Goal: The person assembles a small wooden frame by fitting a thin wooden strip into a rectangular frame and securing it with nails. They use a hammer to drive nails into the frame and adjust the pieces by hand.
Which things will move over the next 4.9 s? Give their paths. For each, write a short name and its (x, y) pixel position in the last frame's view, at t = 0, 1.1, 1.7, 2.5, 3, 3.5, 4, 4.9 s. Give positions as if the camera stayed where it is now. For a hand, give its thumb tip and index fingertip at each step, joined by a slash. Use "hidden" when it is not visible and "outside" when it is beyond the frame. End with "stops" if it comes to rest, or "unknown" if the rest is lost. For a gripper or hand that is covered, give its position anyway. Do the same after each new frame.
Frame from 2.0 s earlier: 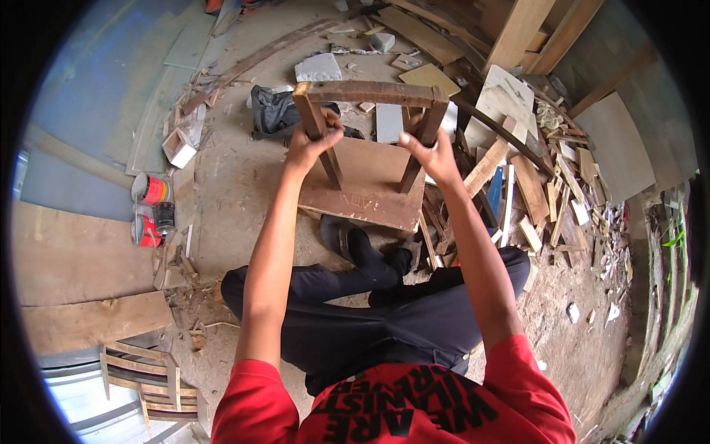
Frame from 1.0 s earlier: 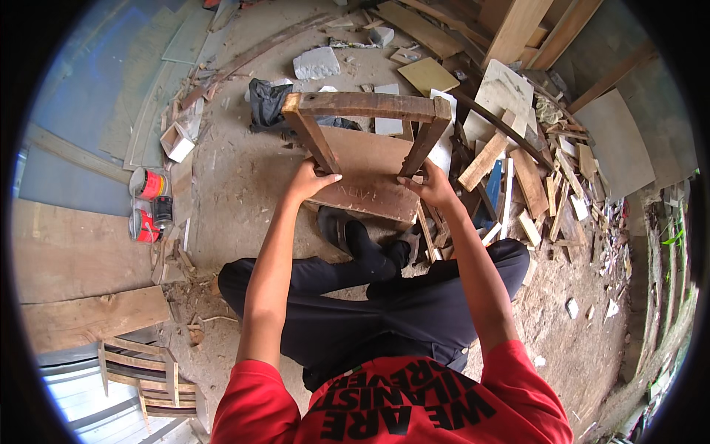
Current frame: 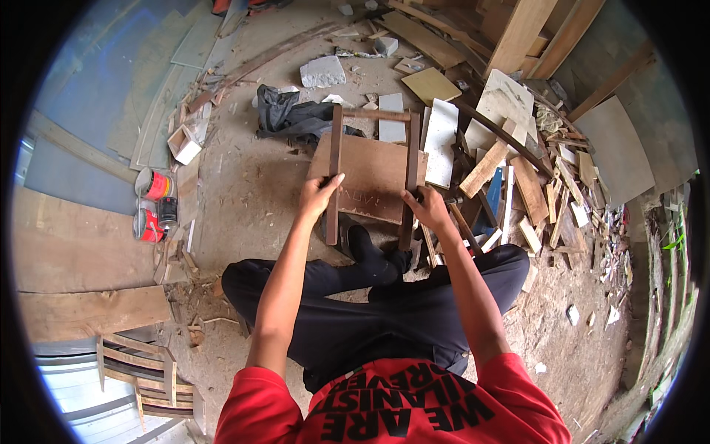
dark wooden frame: (374, 166) (371, 182) (372, 179) (369, 186) (371, 178) (370, 180) (371, 181) (374, 189)
left hand: (341, 176)/(339, 187) (335, 234)/(319, 200) (343, 231)/(320, 198) (334, 240)/(316, 207) (341, 236)/(331, 227) (342, 221)/(336, 220) (338, 221)/(334, 223) (334, 221)/(323, 217)
right hand: (402, 194)/(413, 195) (398, 238)/(418, 201) (389, 234)/(422, 205) (399, 246)/(422, 212) (399, 240)/(423, 210) (394, 226)/(418, 206) (404, 219)/(418, 204) (440, 216)/(446, 216)

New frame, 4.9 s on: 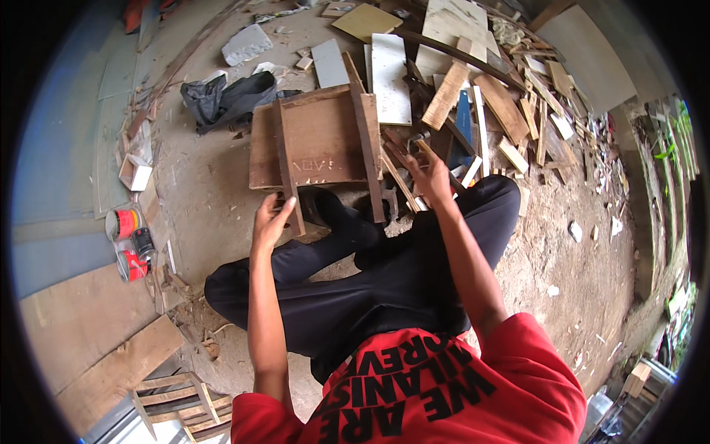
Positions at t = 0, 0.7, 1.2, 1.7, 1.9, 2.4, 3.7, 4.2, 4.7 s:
dark wooden frame: (327, 150) (314, 155) (301, 156) (302, 156) (305, 155) (329, 148) (335, 151) stops
thin wooden strip with a white face: (472, 171) (472, 171) (472, 171) (472, 171) (472, 171) (490, 157) (310, 149) (314, 149) (337, 149)
left hand: (293, 199)/(283, 196) (285, 181)/(268, 170) (275, 183)/(261, 171) (275, 182)/(256, 172) (278, 178)/(259, 172) (303, 175)/(278, 165) (295, 180)/(283, 155) (299, 174)/(286, 158) (299, 148)/(288, 146)
right hand: (409, 160)/(416, 156) (406, 138)/(414, 135) (463, 128)/(470, 123) (416, 158)/(425, 150) (447, 142)/(463, 139) (477, 158)/(482, 160) (340, 148)/(314, 139) (334, 152)/(319, 135) (368, 155)/(381, 146)

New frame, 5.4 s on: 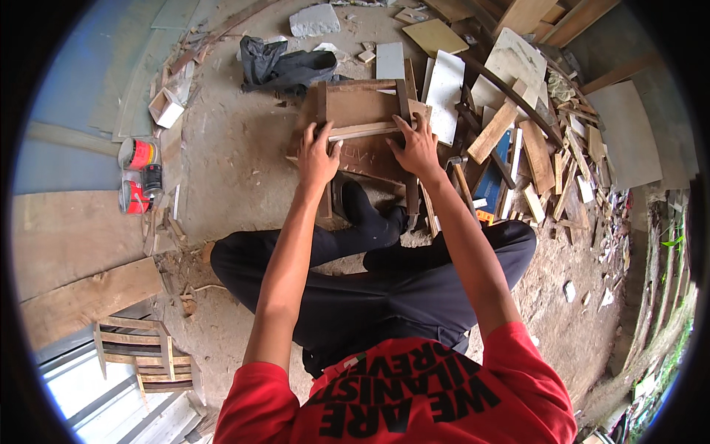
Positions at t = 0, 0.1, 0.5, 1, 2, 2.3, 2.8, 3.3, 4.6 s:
thin wooden strip with a white face: (364, 130) (364, 130) (365, 127) (367, 142) (358, 149) (362, 151) (366, 142) (367, 128) (372, 131)
left hand: (340, 142)/(330, 122) (342, 143)/(334, 127) (341, 142)/(335, 132) (343, 152)/(335, 137) (340, 160)/(333, 149) (339, 159)/(332, 144) (337, 165)/(323, 156) (345, 143)/(337, 129) (342, 145)/(335, 131)
right hand: (392, 141)/(399, 116) (390, 143)/(398, 119) (385, 143)/(397, 123) (385, 151)/(394, 132) (394, 154)/(387, 142) (391, 161)/(389, 141) (408, 168)/(424, 150) (396, 136)/(400, 117) (396, 140)/(402, 124)

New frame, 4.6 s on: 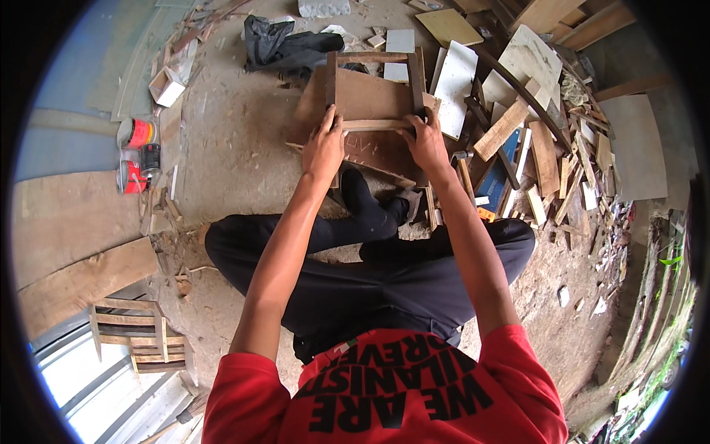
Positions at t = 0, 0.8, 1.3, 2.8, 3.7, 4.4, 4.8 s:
dark wooden frame: (376, 117) (375, 116) (375, 116) (376, 117) (375, 115) (376, 54) (372, 66)
thin wooden strip with a white face: (376, 124) (376, 127) (376, 127) (376, 129) (374, 126) (376, 88) (374, 101)
left hand: (344, 133)/(338, 117) (349, 137)/(342, 121) (345, 135)/(342, 121) (345, 136)/(348, 126) (337, 148)/(322, 122) (305, 81)/(314, 76) (322, 114)/(321, 97)
right hand: (401, 130)/(408, 114) (407, 141)/(414, 116) (405, 135)/(410, 116) (412, 134)/(406, 125) (410, 149)/(425, 126) (427, 110)/(446, 91) (422, 113)/(429, 96)

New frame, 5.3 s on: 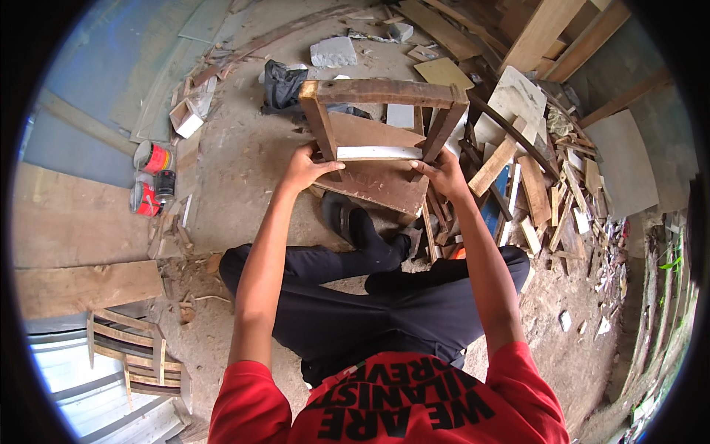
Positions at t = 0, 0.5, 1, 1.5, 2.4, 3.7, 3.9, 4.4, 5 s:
left hand: (340, 165)/(336, 151) (338, 164)/(334, 150) (339, 165)/(336, 149) (341, 167)/(337, 152) (341, 166)/(337, 151) (341, 154)/(337, 151) (340, 151)/(340, 152) (345, 157)/(343, 159) (355, 166)/(344, 158)

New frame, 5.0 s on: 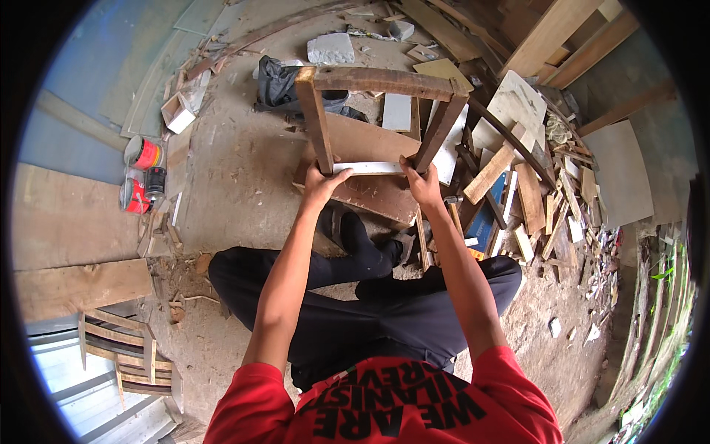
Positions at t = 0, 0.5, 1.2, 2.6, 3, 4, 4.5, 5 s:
dark wooden frame: (377, 128) (374, 126) (379, 137) (374, 167) stops
thin wooden strip with a white face: (369, 169) (364, 166) (373, 182) (368, 193) (371, 191) (374, 189) stops
left hand: (349, 170)/(338, 161) (351, 173)/(343, 164) (343, 178)/(339, 183) (346, 198)/(341, 177) (346, 193)/(339, 180) stops
right hand: (402, 160)/(402, 160) (396, 165)/(399, 158) (404, 178)/(408, 182) (395, 202)/(398, 189) (395, 201)/(401, 189) (400, 194)/(408, 187) stops

